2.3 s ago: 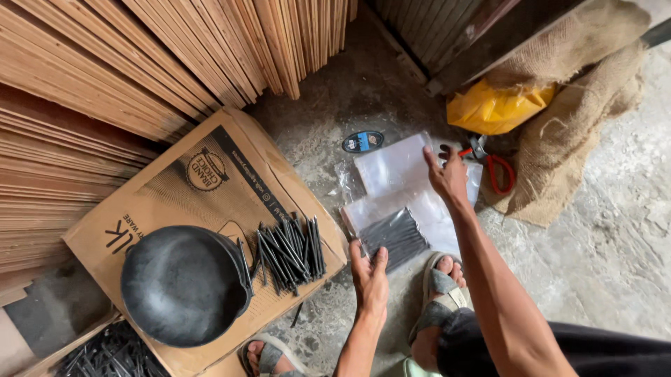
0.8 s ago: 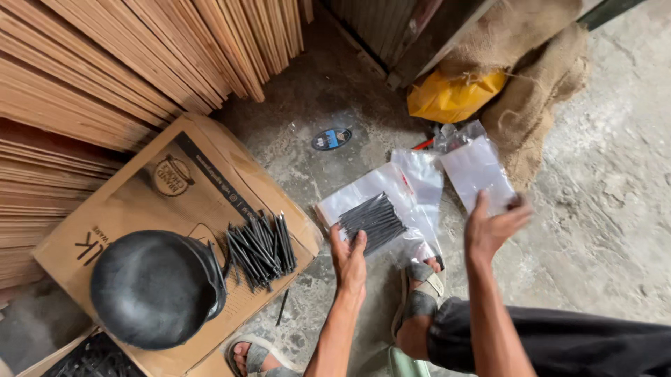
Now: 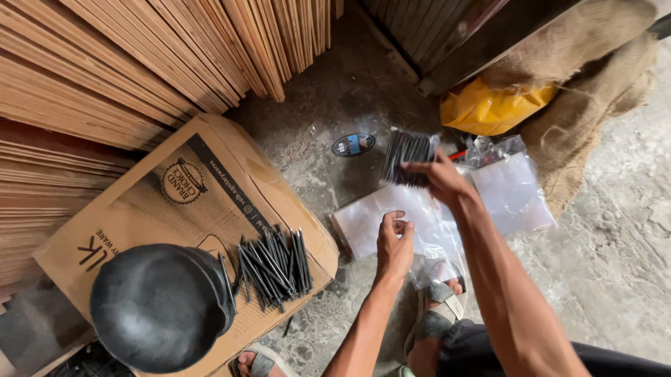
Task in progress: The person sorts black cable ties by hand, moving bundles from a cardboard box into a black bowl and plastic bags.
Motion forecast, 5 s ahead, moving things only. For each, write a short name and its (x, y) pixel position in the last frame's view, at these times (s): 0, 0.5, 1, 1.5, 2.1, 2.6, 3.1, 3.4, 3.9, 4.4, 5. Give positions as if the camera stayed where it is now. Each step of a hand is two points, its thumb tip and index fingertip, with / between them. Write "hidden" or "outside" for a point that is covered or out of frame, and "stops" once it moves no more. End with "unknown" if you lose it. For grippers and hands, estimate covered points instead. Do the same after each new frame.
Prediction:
clear bag filled with black nails: (409, 159) (334, 176) (321, 180) stops
single empty clear plastic bag: (434, 268) (434, 268) (434, 268) (434, 268) (434, 268) (425, 270) (388, 295) (367, 304) (322, 292) stops
clear purplish plastic wrapper: hidden (347, 132) (347, 132) (350, 128) (392, 111) (447, 140) stops
left hand: (409, 224)/(401, 216) (384, 241)/(381, 232) (381, 253)/(376, 245) (375, 265)/(369, 256) (374, 266)/(371, 254) (381, 289)/(381, 277) (374, 306)/(381, 313) (347, 349)/(348, 343) outside/(265, 372) (262, 311)/(236, 294) (252, 335)/(227, 311)
right hand: (397, 169)/(403, 154) (336, 188)/(332, 160) (331, 183)/(331, 172) (341, 158)/(340, 136) (401, 127)/(403, 131) (427, 261)/(452, 254) (413, 307)/(407, 303) (380, 373)/(399, 328) (350, 324)/(365, 300) (260, 300)/(290, 278) (256, 289)/(290, 268)

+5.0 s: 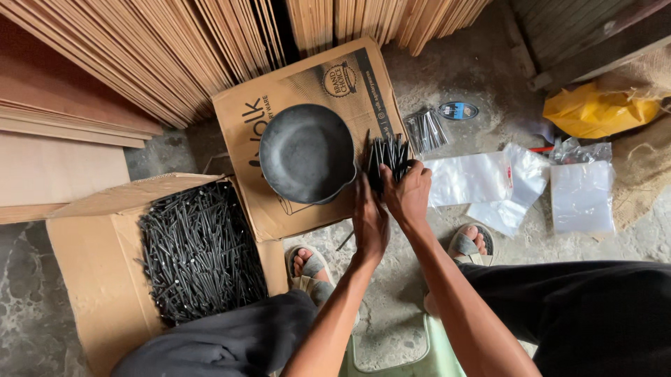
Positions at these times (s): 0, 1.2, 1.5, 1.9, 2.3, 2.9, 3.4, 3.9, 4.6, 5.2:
bunch of black nails: (387, 158) (381, 152) (382, 151) (410, 154) (323, 144) (297, 143) (305, 155) stops
single black nail: (345, 241) (345, 241) (345, 241) (345, 241) (345, 241) (345, 241) (345, 241) (345, 241) (345, 241) (341, 228)
left hand: (374, 196)/(363, 172) (384, 215)/(378, 196) (384, 217)/(380, 196) (349, 228)/(338, 212) (277, 204)/(287, 211) (275, 195)/(282, 197) (278, 223)/(283, 218) (336, 307)/(320, 284) (339, 277)/(335, 271) (336, 264)/(327, 244)
right hand: (381, 170)/(408, 166) (390, 160)/(394, 163) (376, 171)/(397, 165) (392, 179)/(411, 182) (304, 180)/(331, 165) (296, 168)/(313, 143) (314, 198)/(316, 170) (362, 304)/(364, 276) (379, 273)/(372, 262) (345, 234)/(352, 240)

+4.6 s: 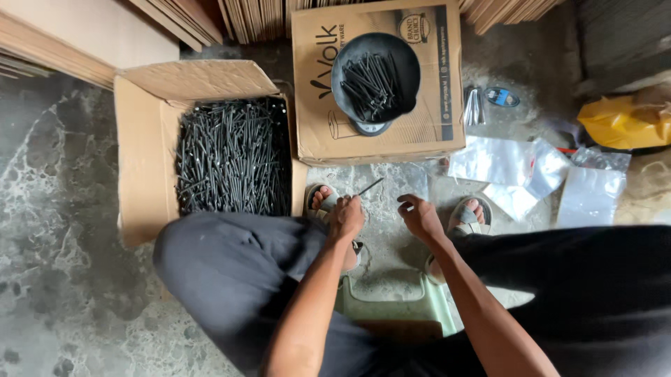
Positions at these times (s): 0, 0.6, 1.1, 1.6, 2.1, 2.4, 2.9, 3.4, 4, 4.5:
single black nail: (370, 186) (381, 159) (395, 123) hidden hidden hidden hidden hidden hidden hidden
few black nails: hidden hidden hidden hidden hidden (266, 157) (278, 163) (382, 89) hidden hidden
left hand: (361, 209)/(357, 205) (362, 197)/(359, 176) (354, 156)/(351, 136) (255, 153)/(259, 146) (255, 164)/(232, 150) (243, 161)/(229, 149) (246, 173)/(230, 161) (338, 129)/(342, 97) (353, 189)/(355, 165) (358, 197)/(360, 177)
right hand: (403, 209)/(397, 199) (370, 180)/(374, 188) (396, 126)/(404, 133) (354, 87)/(359, 87) (252, 149)/(242, 139) (267, 162)/(264, 157) (292, 178)/(292, 175) (383, 92)/(381, 91) (405, 188)/(402, 177) (415, 196)/(412, 186)

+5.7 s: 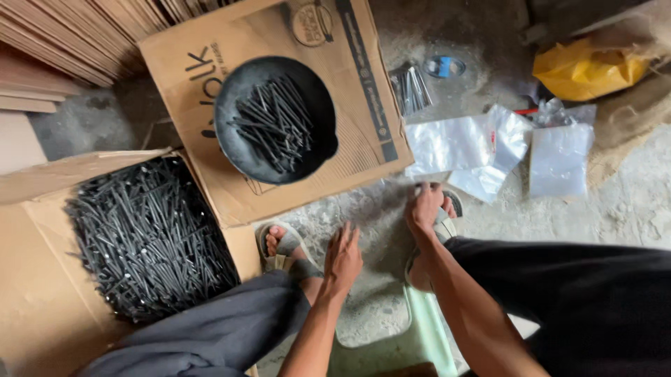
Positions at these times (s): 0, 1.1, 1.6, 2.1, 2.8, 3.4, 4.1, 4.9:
single empty clear plastic bag: (390, 204) (346, 248) (337, 249) (340, 248) (327, 262) (334, 264) (338, 270) (333, 265)
left hand: (356, 247)/(357, 230) (321, 276)/(328, 267) (344, 301)/(318, 265) (336, 296)/(314, 259) (295, 306)/(310, 296) (293, 309)/(316, 302) (296, 307)/(304, 298) (295, 307)/(303, 298)
right hand: (409, 189)/(418, 185) (346, 305)/(346, 247) (339, 262)/(355, 255) (350, 261)/(352, 248) (342, 300)/(346, 286) (346, 305)/(353, 284) (365, 305)/(368, 286) (363, 293)/(352, 280)

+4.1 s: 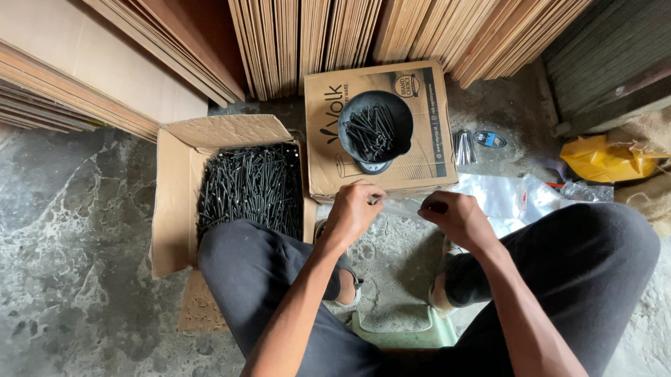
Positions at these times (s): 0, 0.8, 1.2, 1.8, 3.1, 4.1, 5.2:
single empty clear plastic bag: (402, 206) (398, 203) (370, 191) (344, 165) (350, 169) (349, 168) (357, 175)
left hand: (379, 201)/(385, 198) (378, 201)/(384, 200) (352, 183)/(354, 182) (323, 167)/(328, 172) (329, 170)/(332, 172) (328, 170)/(331, 173) (341, 172)/(342, 174)
right hand: (421, 213)/(423, 207) (420, 209)/(413, 202) (390, 183)/(388, 183) (371, 135)/(377, 135) (381, 130)/(389, 134) (375, 141)/(381, 140) (370, 166)/(365, 153)

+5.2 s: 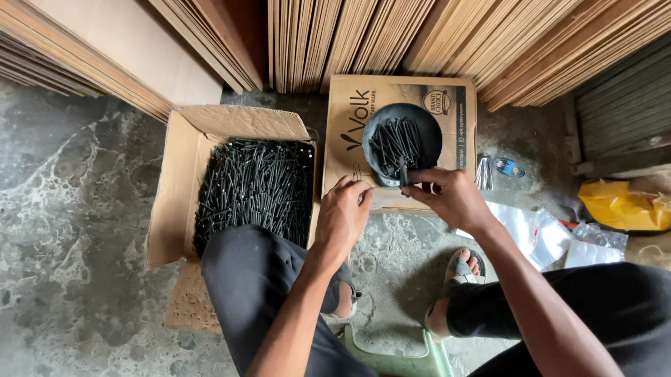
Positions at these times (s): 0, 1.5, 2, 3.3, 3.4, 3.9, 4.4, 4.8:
single empty clear plastic bag: (389, 198) (382, 218) (387, 221) (393, 205) (391, 203) (396, 194) (391, 207) (391, 203)
single black nail: (404, 175) (383, 195) (385, 198) hidden hidden hidden hidden hidden
left hand: (371, 191)/(371, 193) (363, 189)/(376, 179) (368, 190)/(380, 172) (372, 186)/(379, 182) (367, 186)/(373, 178) (374, 190)/(370, 185) (369, 200)/(374, 197) (372, 192)/(374, 193)
right hand: (405, 191)/(402, 176) (398, 205)/(405, 211) (397, 202)/(402, 210) (417, 195)/(412, 191) (414, 191)/(407, 186) (415, 181)/(410, 172) (412, 198)/(410, 196) (414, 200)/(414, 201)

